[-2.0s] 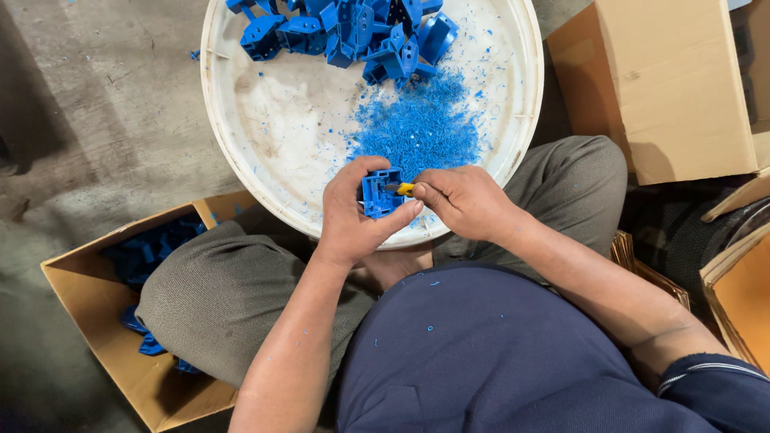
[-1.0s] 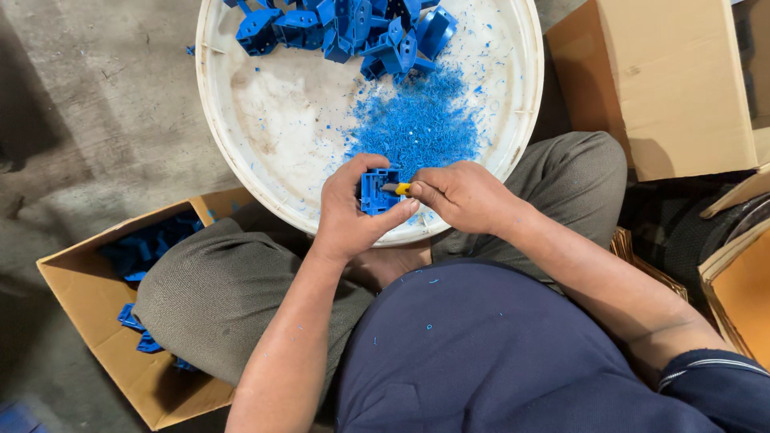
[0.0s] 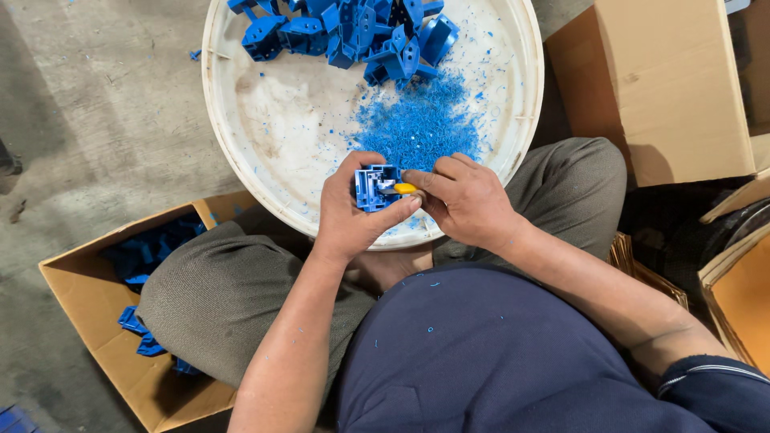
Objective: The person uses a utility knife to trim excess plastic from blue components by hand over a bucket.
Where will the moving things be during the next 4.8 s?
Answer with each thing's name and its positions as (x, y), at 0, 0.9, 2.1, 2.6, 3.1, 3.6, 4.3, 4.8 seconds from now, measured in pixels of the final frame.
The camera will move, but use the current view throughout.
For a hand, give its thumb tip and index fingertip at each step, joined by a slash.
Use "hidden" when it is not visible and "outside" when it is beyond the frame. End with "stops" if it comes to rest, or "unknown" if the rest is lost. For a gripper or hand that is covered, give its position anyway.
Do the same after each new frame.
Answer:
yellow utility knife: (405, 188) (406, 187) (401, 206) (422, 190) (437, 183) (450, 204) (438, 213) (430, 205)
blue plastic component: (377, 188) (377, 188) (377, 196) (380, 197) (385, 194) (403, 198) (413, 204) (404, 199)
left hand: (415, 202)/(386, 169) (414, 203)/(387, 169) (403, 220)/(391, 180) (412, 232)/(394, 178) (417, 234)/(395, 170) (428, 239)/(418, 179) (433, 245)/(429, 189) (434, 232)/(416, 180)
right hand: (422, 201)/(406, 176) (422, 203)/(407, 177) (412, 214)/(409, 204) (428, 196)/(423, 201) (447, 189)/(426, 193) (459, 212)/(455, 195) (444, 225)/(447, 205) (439, 215)/(440, 197)

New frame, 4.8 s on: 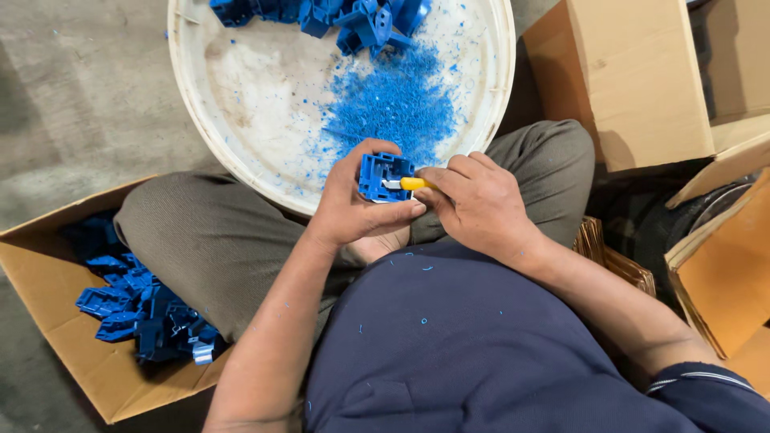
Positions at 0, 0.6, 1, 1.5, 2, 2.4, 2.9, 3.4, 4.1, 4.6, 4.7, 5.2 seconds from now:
yellow utility knife: (411, 183) (438, 183) (480, 132) (468, 140) (463, 137) (469, 130) (472, 131) (439, 168) (445, 126) (423, 131) stops
blue plastic component: (385, 178) (410, 184) (445, 133) (436, 143) (433, 140) (439, 133) (443, 107) (415, 115) (383, 115) (391, 142) stops
left hand: (416, 211)/(397, 159) (416, 215)/(397, 138) (280, 119)/outside unknown
right hand: (421, 193)/(421, 175) (413, 219)/(410, 160) (458, 145)/(455, 129) (444, 152)/(441, 133) (440, 152)/(440, 130) (443, 149)/(447, 130) (470, 110)/(432, 121) (451, 105)/(404, 149) (446, 137)/(435, 111) (422, 134)/(421, 130) (422, 136)/(422, 134) (422, 136)/(424, 138)

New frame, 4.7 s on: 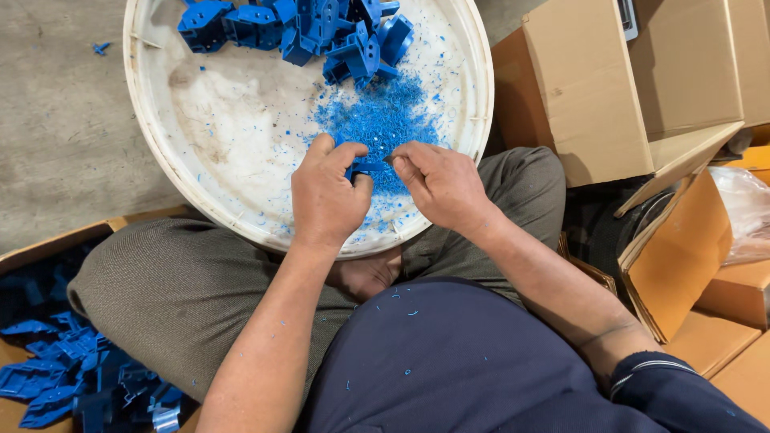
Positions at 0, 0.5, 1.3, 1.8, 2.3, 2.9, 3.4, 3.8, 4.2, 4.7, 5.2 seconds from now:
yellow utility knife: (395, 159) (394, 159) (397, 163) (396, 157) (377, 190) (414, 161) (406, 172) (404, 172) (419, 167) (411, 170) (398, 161)
blue plastic component: (365, 168) (365, 166) (362, 157) (368, 151) (363, 149) (375, 173) (369, 179) (369, 178) (376, 173) (364, 160) (365, 169)
left hand: (361, 173)/(363, 149) (360, 175)/(364, 151) (357, 170)/(361, 152) (364, 169)/(377, 157) (355, 167)/(369, 152) (372, 174)/(374, 166) (373, 177)/(376, 171) (372, 176)/(375, 167) (372, 175)/(373, 162) (365, 151)/(363, 139) (354, 147)/(355, 155)
right hand: (398, 162)/(395, 159) (397, 162)/(397, 162) (402, 167)/(395, 164) (401, 155)/(399, 168) (381, 188)/(380, 195) (382, 182)/(405, 162) (380, 182)/(405, 174) (379, 180)/(403, 178) (384, 184)/(401, 163) (389, 157)/(390, 157) (366, 192)/(400, 167)

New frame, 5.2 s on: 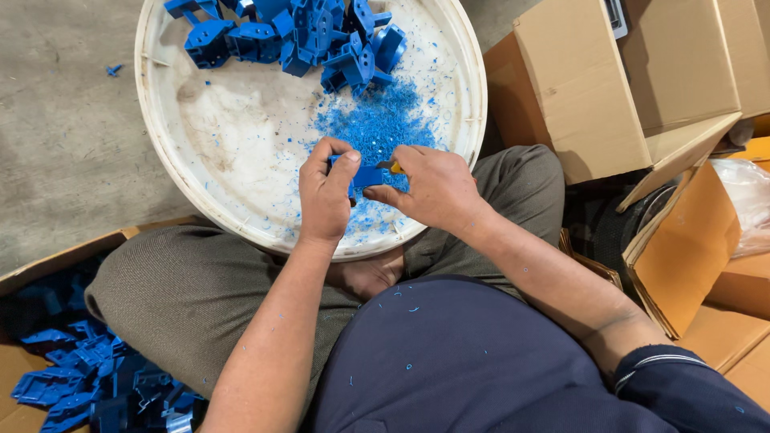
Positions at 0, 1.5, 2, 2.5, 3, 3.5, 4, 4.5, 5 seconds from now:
yellow utility knife: (396, 167) (426, 170) (426, 159) (424, 144) (399, 149) (412, 122) (412, 90) (412, 154) (379, 188)
blue plastic component: (208, 43) (208, 43) (208, 43) outside (306, 150) (372, 160) (352, 169) (329, 180) (345, 201)
left hand: (352, 155)/(354, 163) (108, 376)/(59, 390) (3, 229)/outside (177, 22)/outside (305, 139)/(298, 114) (381, 147)/(379, 127) (379, 111)/(376, 98) (318, 135)/(330, 145) (344, 144)/(340, 141)
right hand: (366, 198)/(398, 173) (418, 165)/(405, 143) (424, 161)/(410, 140) (427, 155)/(415, 133) (403, 154)/(387, 142) (390, 129)/(395, 122) (400, 104)/(409, 98) (403, 163)/(392, 147) (365, 204)/(364, 182)

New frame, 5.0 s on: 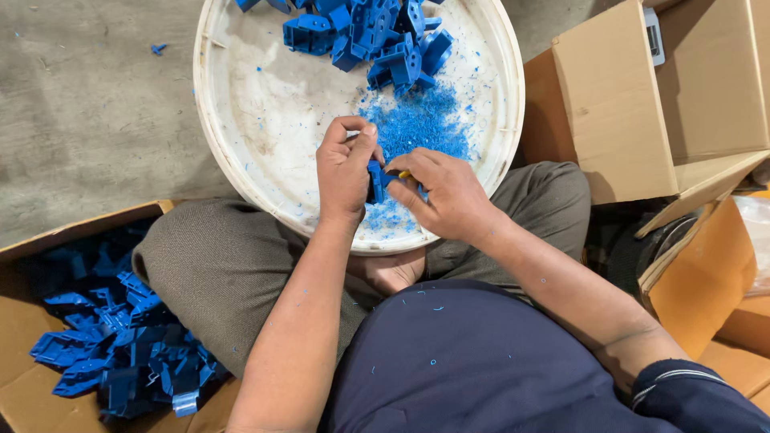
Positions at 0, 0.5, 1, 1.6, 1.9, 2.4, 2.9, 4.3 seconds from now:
right hand: (390, 190)/(392, 169) (370, 219)/(401, 180) (370, 221)/(402, 185) (370, 217)/(402, 197) (371, 217)/(402, 184) (368, 219)/(400, 189) (367, 218)/(401, 189) (366, 214)/(403, 209)

